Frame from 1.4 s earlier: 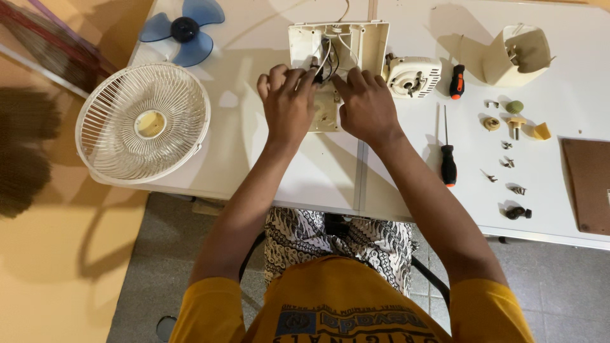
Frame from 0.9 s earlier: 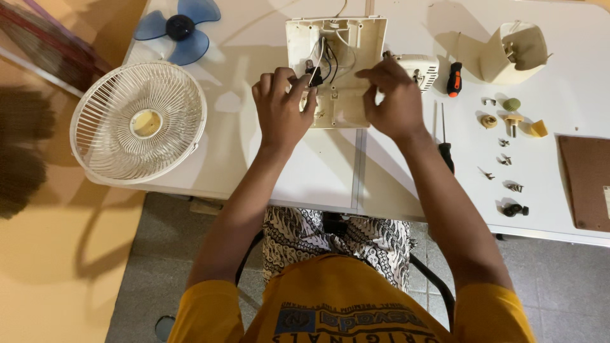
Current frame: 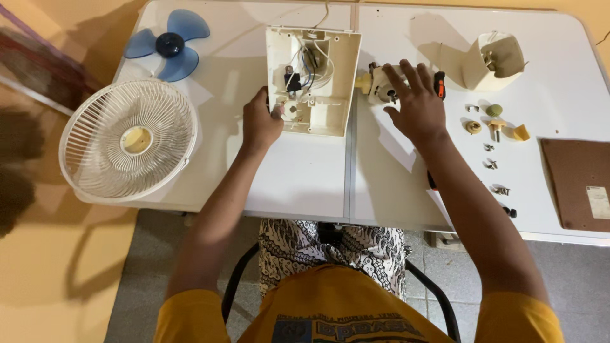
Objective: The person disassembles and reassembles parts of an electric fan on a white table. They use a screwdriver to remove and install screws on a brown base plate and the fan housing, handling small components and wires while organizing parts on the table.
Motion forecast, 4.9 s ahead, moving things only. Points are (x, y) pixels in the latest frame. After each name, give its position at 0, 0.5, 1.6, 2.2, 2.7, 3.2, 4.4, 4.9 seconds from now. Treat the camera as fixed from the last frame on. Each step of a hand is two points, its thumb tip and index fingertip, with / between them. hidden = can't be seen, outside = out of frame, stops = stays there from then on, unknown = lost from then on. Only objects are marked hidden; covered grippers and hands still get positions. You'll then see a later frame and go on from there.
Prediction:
cream fan base housing with attached motor: (313, 81) (316, 42) (308, 31) stops
long black-handled screwdriver: (432, 177) (432, 177) (432, 177) (437, 148) (438, 90) (440, 84) (426, 90) (426, 90)
orange and black screwdriver: (439, 81) (439, 81) (439, 81) (459, 82) (456, 89) (457, 86) (442, 93) (442, 93)
left hand: (281, 105)/(278, 93) (286, 66)/(284, 53) (442, 161)/(449, 141) (446, 175)/(446, 158) (443, 116)/(447, 101) (441, 107)/(452, 86) (318, 144)/(306, 98) (195, 165)/(153, 124)
right hand: (387, 112)/(385, 67) (389, 67)/(389, 31) (513, 82)/(510, 74) (462, 96)/(466, 89) (458, 103)/(462, 99) (456, 102)/(462, 95) (367, 136)/(383, 95) (227, 146)/(219, 101)

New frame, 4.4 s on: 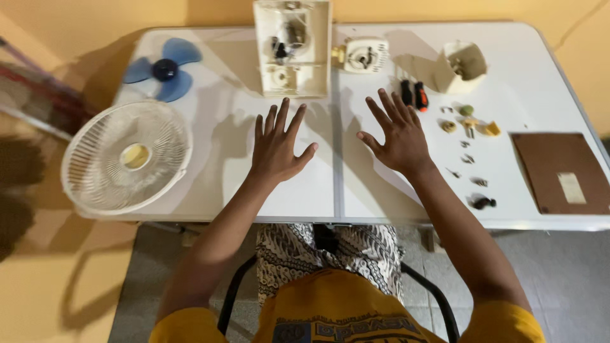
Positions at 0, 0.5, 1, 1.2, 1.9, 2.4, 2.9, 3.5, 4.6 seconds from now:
cream plastic motor cover: (460, 68) (460, 68) (460, 68) (460, 68) (460, 68) (460, 68) (460, 68) (470, 79) (485, 67)
left hand: (314, 146)/(301, 106) (204, 169)/(166, 133) (173, 188)/(133, 158) (186, 182)/(149, 151) (349, 151)/(348, 110) (418, 166)/(430, 127) (432, 120)/(432, 88) (468, 77)/(459, 71) (479, 71)/(472, 47)
right hand: (358, 136)/(369, 99) (232, 150)/(224, 111) (196, 176)/(180, 140) (207, 169)/(193, 133) (382, 142)/(396, 107) (462, 160)/(488, 132) (496, 123)/(511, 104) (499, 72)/(496, 72) (509, 82)/(511, 63)

